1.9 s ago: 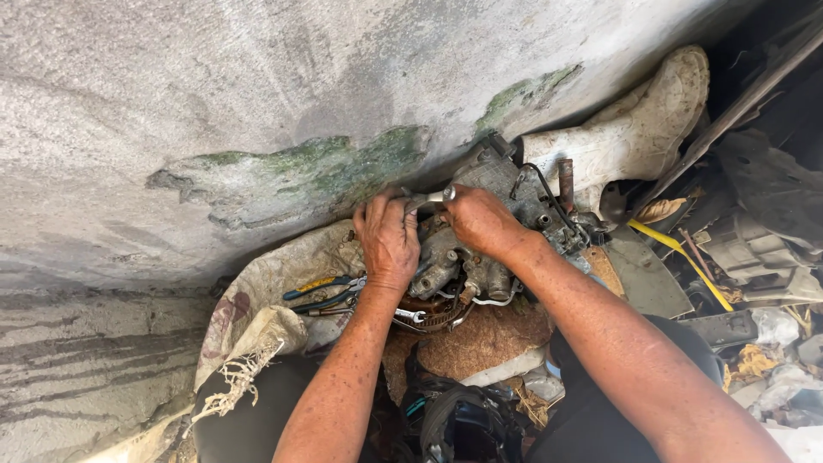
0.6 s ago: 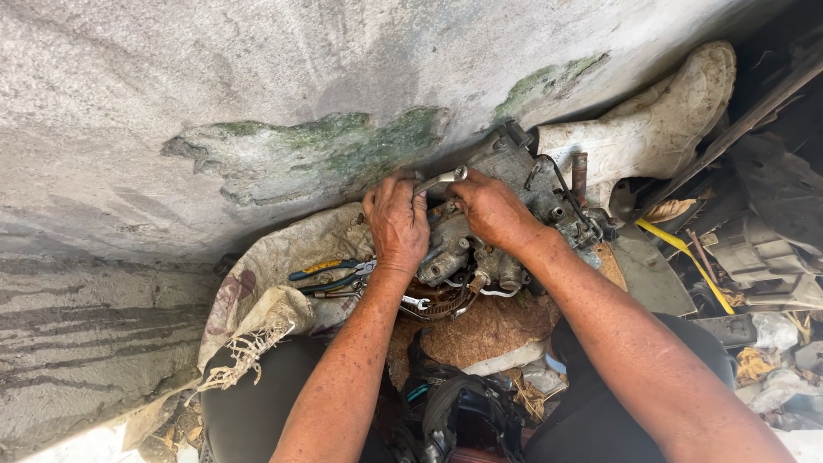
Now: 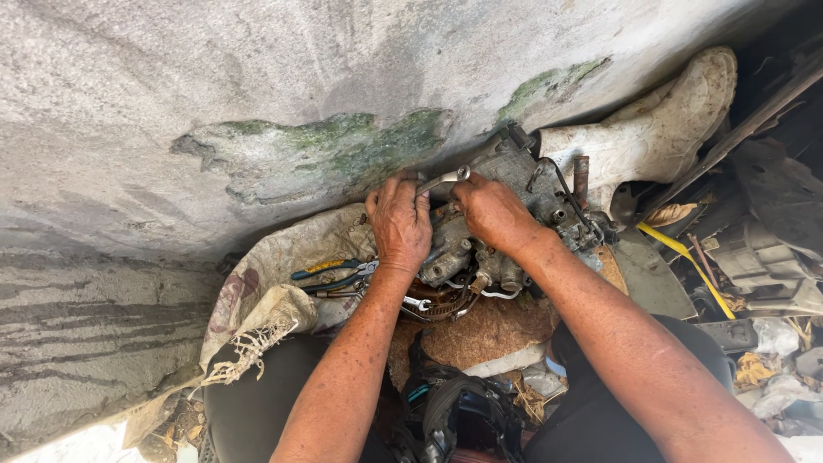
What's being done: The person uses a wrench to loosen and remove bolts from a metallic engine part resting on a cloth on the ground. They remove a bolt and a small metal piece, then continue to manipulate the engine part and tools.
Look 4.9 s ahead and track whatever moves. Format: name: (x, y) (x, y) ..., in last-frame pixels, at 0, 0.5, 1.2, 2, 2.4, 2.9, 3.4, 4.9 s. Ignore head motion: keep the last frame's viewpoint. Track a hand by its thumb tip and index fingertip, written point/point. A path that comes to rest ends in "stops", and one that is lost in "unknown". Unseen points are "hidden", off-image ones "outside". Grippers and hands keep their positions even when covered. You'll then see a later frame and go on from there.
silver offset ring wrench: (438, 180) (440, 179) (437, 180) (439, 173) (438, 172) (439, 172) (439, 172) (150, 164)
left hand: (424, 190)/(421, 190) (427, 193)/(420, 195) (426, 191)/(421, 189) (427, 188)/(421, 189) (425, 187)/(421, 189) (426, 186)/(421, 190) (426, 187)/(420, 191) (175, 191)/(162, 226)
right hand: (458, 205)/(456, 196) (464, 203)/(463, 199) (459, 208)/(462, 196) (452, 207)/(467, 205) (453, 210)/(457, 202) (454, 213)/(454, 201) (454, 209)/(465, 202) (457, 198)/(478, 196)

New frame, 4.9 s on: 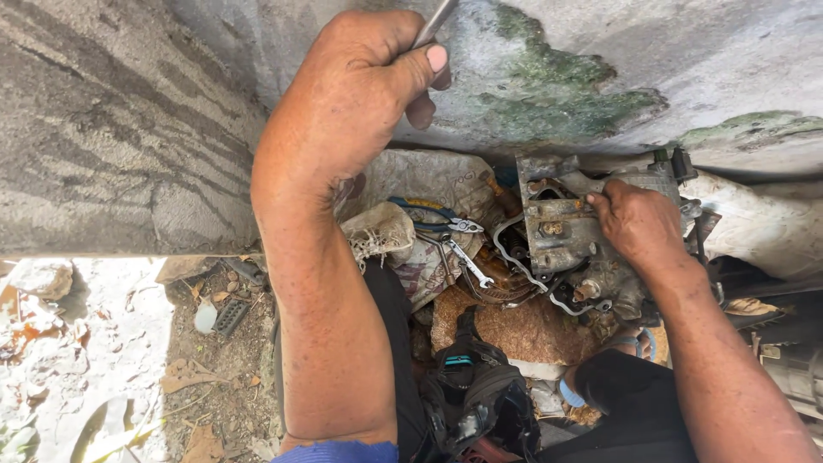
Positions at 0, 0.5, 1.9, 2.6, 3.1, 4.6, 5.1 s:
silver offset ring wrench: (437, 18) (440, 17) (469, 29) (478, 43) (544, 72) (667, 240) (648, 233)
rusty bolt with small metal clip: (580, 205) (584, 204) (588, 207) (577, 204) (587, 206) hidden (622, 212)
left hand: (435, 60)/(406, 93) (441, 57)/(434, 87) (464, 74)/(462, 101) (481, 78)/(478, 103) (525, 111)/(509, 141) (629, 227)/(633, 230) (593, 179)/(600, 168)
right hand: (593, 198)/(612, 205) (594, 200)/(611, 207) (596, 199)/(608, 209) (581, 198)/(595, 217) (592, 212)/(590, 210) (729, 244)/(742, 236) (656, 249)/(641, 213)

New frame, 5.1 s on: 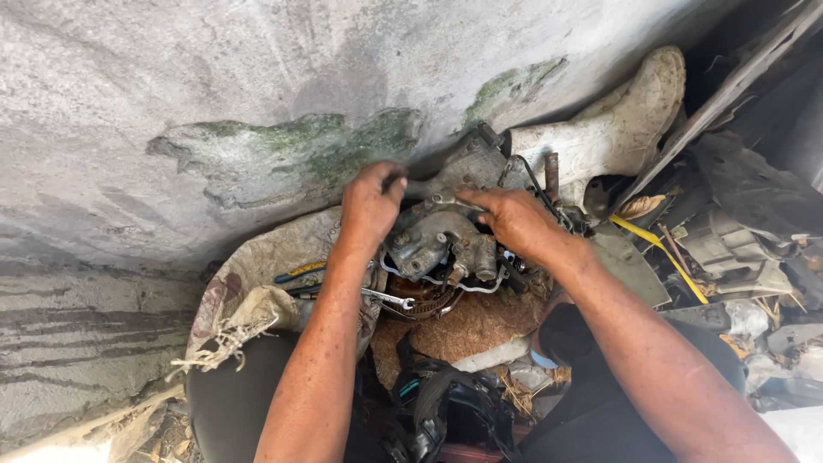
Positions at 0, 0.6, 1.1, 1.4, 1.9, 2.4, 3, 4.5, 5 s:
silver offset ring wrench: (463, 205) (450, 198) (467, 217) (467, 217) (481, 212) (424, 195) (423, 224) (398, 215) (420, 241)
left hand: (406, 184)/(408, 173) (419, 214)/(430, 201) (419, 216)/(431, 201) (417, 215)/(431, 200) (417, 211)/(415, 191) (434, 198)/(438, 200) (426, 237)/(430, 235) (369, 231)/(370, 231) (422, 273)/(413, 264)
right hand: (474, 214)/(450, 193) (475, 203)/(447, 188) (506, 240)/(474, 220) (511, 248)/(481, 228) (511, 226)/(505, 222) (446, 228)/(444, 230) (432, 202)/(434, 194) (432, 192)/(430, 187) (426, 198)/(426, 193)

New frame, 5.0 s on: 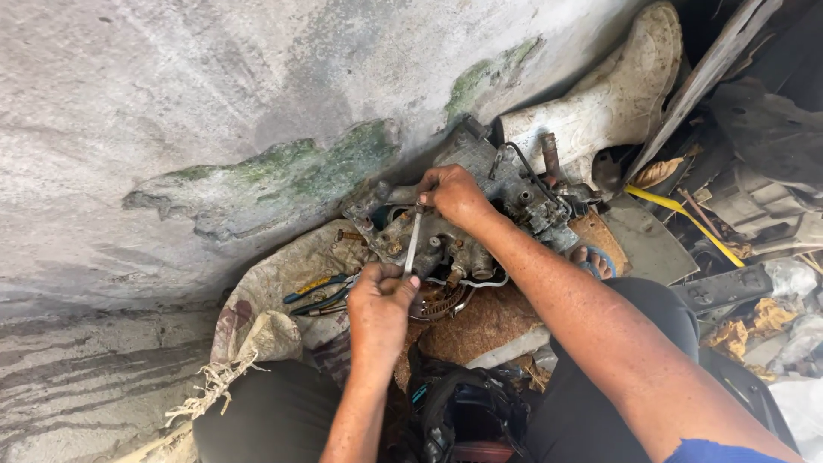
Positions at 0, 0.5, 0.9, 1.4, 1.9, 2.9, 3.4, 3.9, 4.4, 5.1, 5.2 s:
silver offset ring wrench: (413, 244) (407, 242) (368, 196) (413, 246) (370, 211) (439, 248) (367, 204) (367, 211) (436, 249) (385, 219) (374, 209)
left hand: (412, 279)/(404, 270) (407, 283)/(393, 272) (320, 180)/(324, 186) (405, 285)/(411, 297) (324, 207)/(333, 214) (460, 285)/(476, 295) (327, 193)/(336, 207) (311, 214)/(332, 225) (453, 291)/(465, 300) (338, 227)/(356, 245) (323, 204)/(341, 219)

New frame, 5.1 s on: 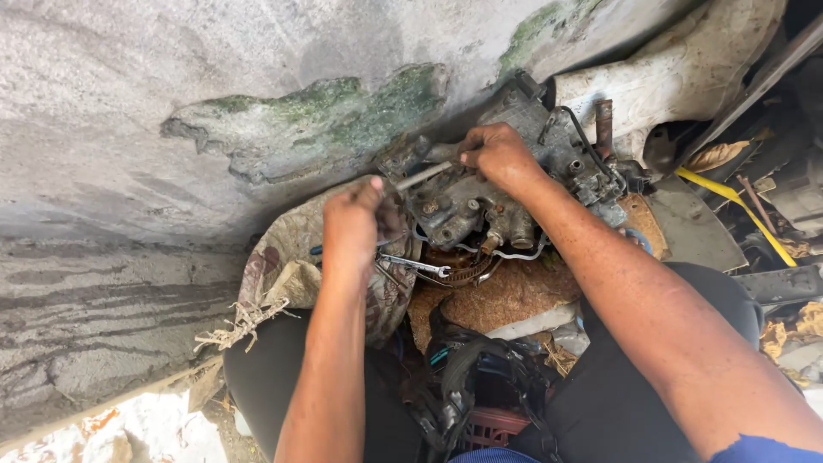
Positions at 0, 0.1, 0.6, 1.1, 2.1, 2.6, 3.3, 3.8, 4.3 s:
silver offset ring wrench: (422, 176) (411, 165) (408, 156) (485, 207) (466, 210) (416, 177) (406, 166) (419, 145) (419, 142)
left hand: (375, 179)/(392, 200) (360, 154)/(377, 172) (356, 152)/(376, 173) (516, 253)/(527, 261) (476, 247)/(482, 260) (372, 177)/(379, 183) (356, 160)/(360, 166) (450, 227)/(434, 201) (453, 213)/(442, 191)
right hand: (460, 158)/(458, 155) (459, 159)/(459, 158) (458, 160)/(453, 156) (464, 167)/(457, 163) (463, 161)/(459, 155) (461, 161)/(458, 157) (444, 184)/(439, 163) (449, 156)/(451, 151) (450, 154)/(452, 152)

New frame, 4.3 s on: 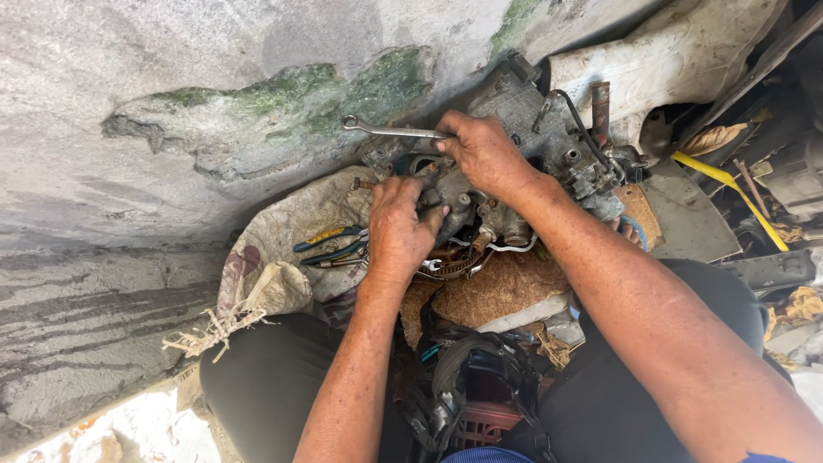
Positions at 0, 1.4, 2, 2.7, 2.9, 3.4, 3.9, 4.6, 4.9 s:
silver offset ring wrench: (404, 131) (600, 141) (540, 119) (508, 94) (508, 84) (514, 80) (440, 130) stops
rusty bolt with small metal clip: hidden (486, 173) (464, 153) (447, 145) (449, 146) (459, 155) (453, 161) stops
left hand: (442, 208)/(430, 184) (461, 168)/(484, 156) (476, 166)/(451, 132) (453, 154)/(429, 126) (453, 155)/(431, 126) (471, 163)/(442, 141) (445, 154)/(451, 158) (439, 150)/(453, 149) (439, 155)/(446, 146)
right hand: (437, 144)/(440, 142) (545, 167)/(544, 161) (481, 151)/(479, 137) (457, 128)/(454, 118) (459, 129)/(454, 122) (469, 130)/(461, 137) (445, 163)/(435, 127) (455, 162)/(464, 127) (449, 162)/(452, 123)

